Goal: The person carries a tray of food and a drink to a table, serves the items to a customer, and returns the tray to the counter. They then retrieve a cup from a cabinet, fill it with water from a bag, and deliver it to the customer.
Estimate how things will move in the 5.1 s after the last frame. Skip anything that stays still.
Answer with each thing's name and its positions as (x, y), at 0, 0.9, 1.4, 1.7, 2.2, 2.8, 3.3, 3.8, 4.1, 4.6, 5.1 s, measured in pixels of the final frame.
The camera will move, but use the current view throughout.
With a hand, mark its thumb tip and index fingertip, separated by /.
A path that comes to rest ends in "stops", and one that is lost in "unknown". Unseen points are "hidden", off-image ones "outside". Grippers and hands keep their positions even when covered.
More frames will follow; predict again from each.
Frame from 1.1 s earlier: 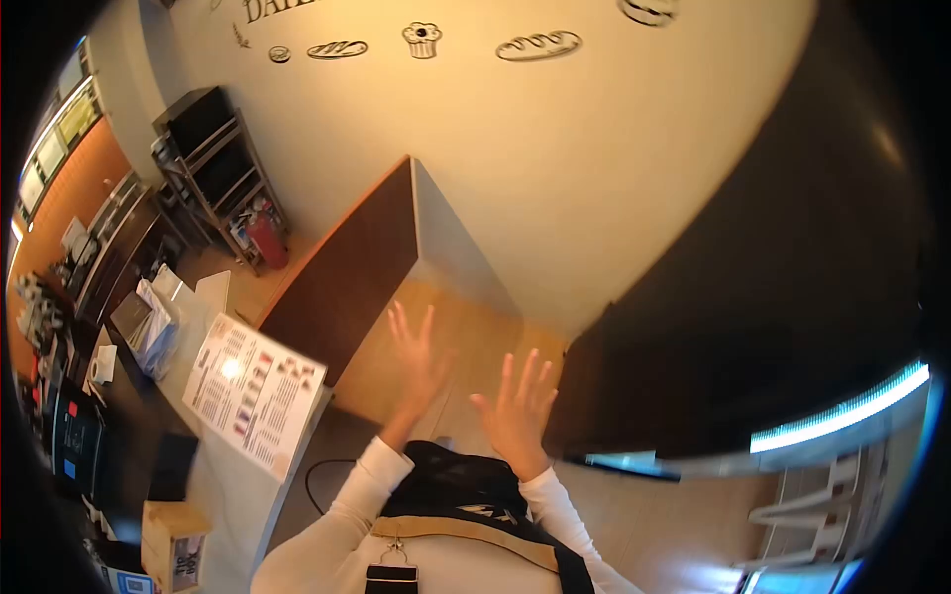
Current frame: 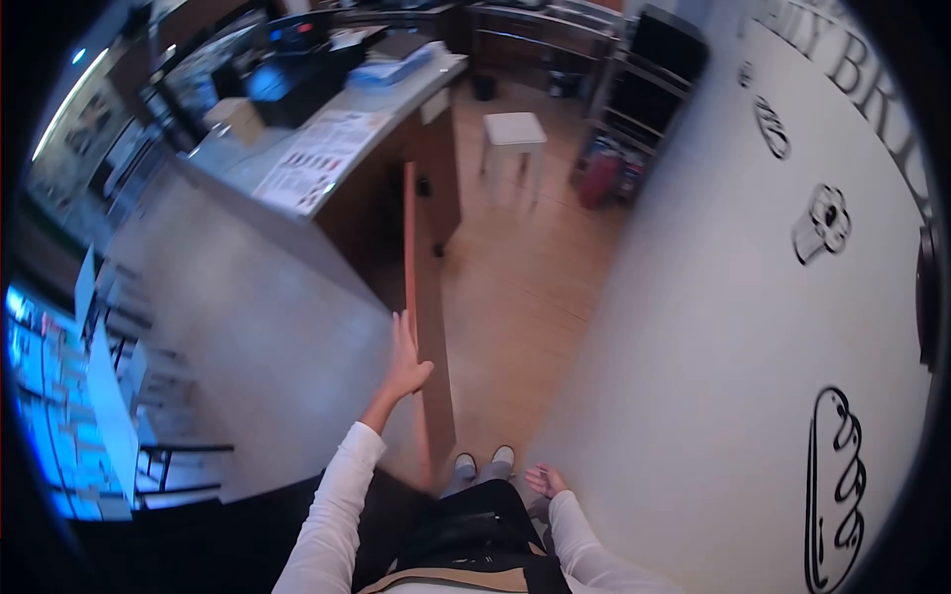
brown wooden swing door: (426, 327) (429, 284) (452, 250) (452, 249) (452, 249) hidden hidden hidden hidden hidden hidden
clear pitcher with plastic cover: hidden outside outside outside outside outside outside outside (324, 17) (277, 62) (285, 120)
left hand: (425, 358)/(414, 318) (430, 261)/(415, 273) (486, 216)/(482, 233) unknown
right hand: (542, 463)/(537, 462) (632, 274)/(628, 275) (615, 174)/(621, 177) unknown

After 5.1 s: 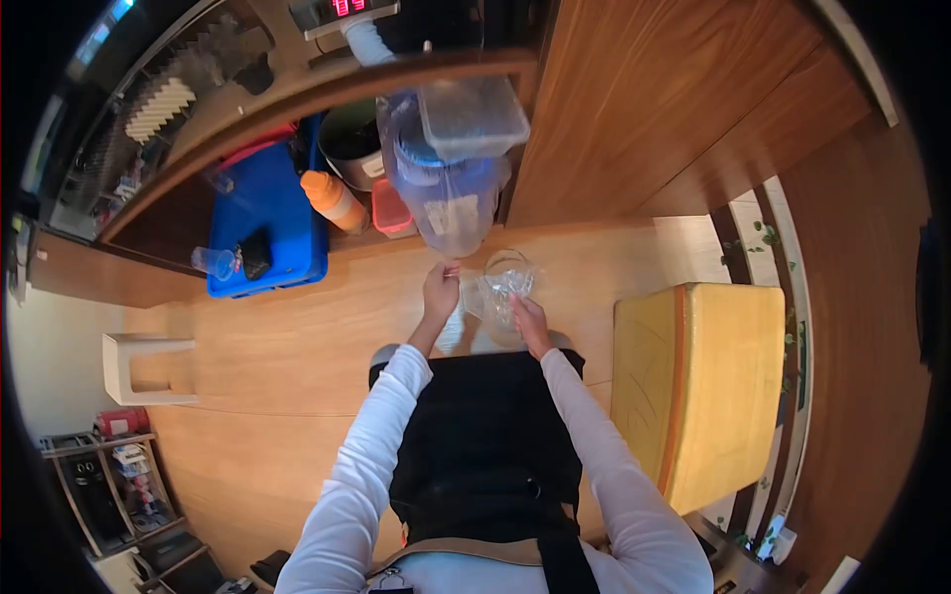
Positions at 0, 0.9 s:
left hand: (451, 276)/(457, 264) (481, 253)/(479, 243)
right hand: (513, 294)/(514, 315) (490, 274)/(485, 284)

